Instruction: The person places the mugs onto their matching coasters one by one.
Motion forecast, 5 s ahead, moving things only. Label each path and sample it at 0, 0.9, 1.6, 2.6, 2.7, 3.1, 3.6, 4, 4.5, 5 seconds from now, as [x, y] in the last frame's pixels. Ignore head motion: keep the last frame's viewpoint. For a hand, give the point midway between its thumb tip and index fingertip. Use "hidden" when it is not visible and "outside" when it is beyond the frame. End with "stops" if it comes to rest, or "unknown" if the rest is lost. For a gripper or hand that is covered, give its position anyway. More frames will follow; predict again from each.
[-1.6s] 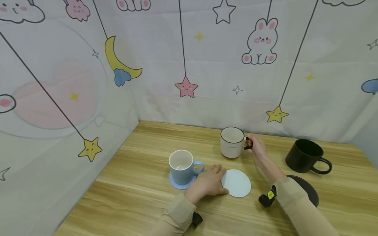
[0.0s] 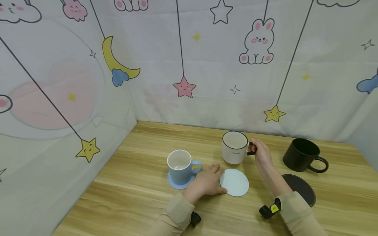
white mug with black rim and handle: [234, 148] [235, 152] [236, 155] [237, 160] [237, 160] [238, 164] [238, 168] [238, 171] stops
right hand: [249, 142] [250, 147] [251, 148] [253, 153] [253, 154] [255, 157] [254, 161] stops

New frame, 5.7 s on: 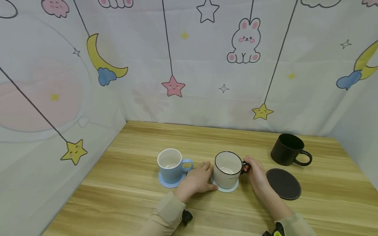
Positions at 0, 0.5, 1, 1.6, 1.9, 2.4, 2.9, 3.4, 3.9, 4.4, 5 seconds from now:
left hand: [212, 176] [212, 176] [211, 177] [214, 170] [215, 167] [216, 165] [230, 164] [245, 166] [255, 168] [261, 169] [268, 170]
right hand: [241, 160] [239, 160] [241, 156] [253, 151] [256, 150] [263, 148] [271, 146] [282, 143] [293, 143] [299, 143] [311, 143]

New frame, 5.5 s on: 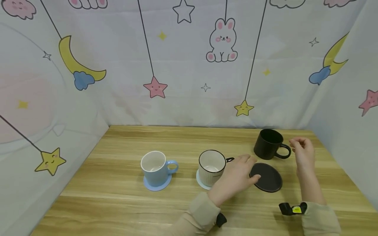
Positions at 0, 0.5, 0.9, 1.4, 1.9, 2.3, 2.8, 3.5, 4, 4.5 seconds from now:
right hand: [287, 138] [284, 141] [278, 144] [276, 145] [276, 145] [277, 146] stops

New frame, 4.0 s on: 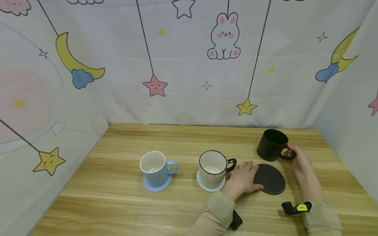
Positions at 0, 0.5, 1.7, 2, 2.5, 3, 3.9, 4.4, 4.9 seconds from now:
black mug: [272, 145] [272, 145] [274, 146] [274, 146] [276, 149] [276, 151] [276, 156] [276, 159] [276, 164]
right hand: [283, 147] [283, 146] [288, 145] [289, 146] [291, 149] [292, 150] [293, 152] [294, 155] [293, 158]

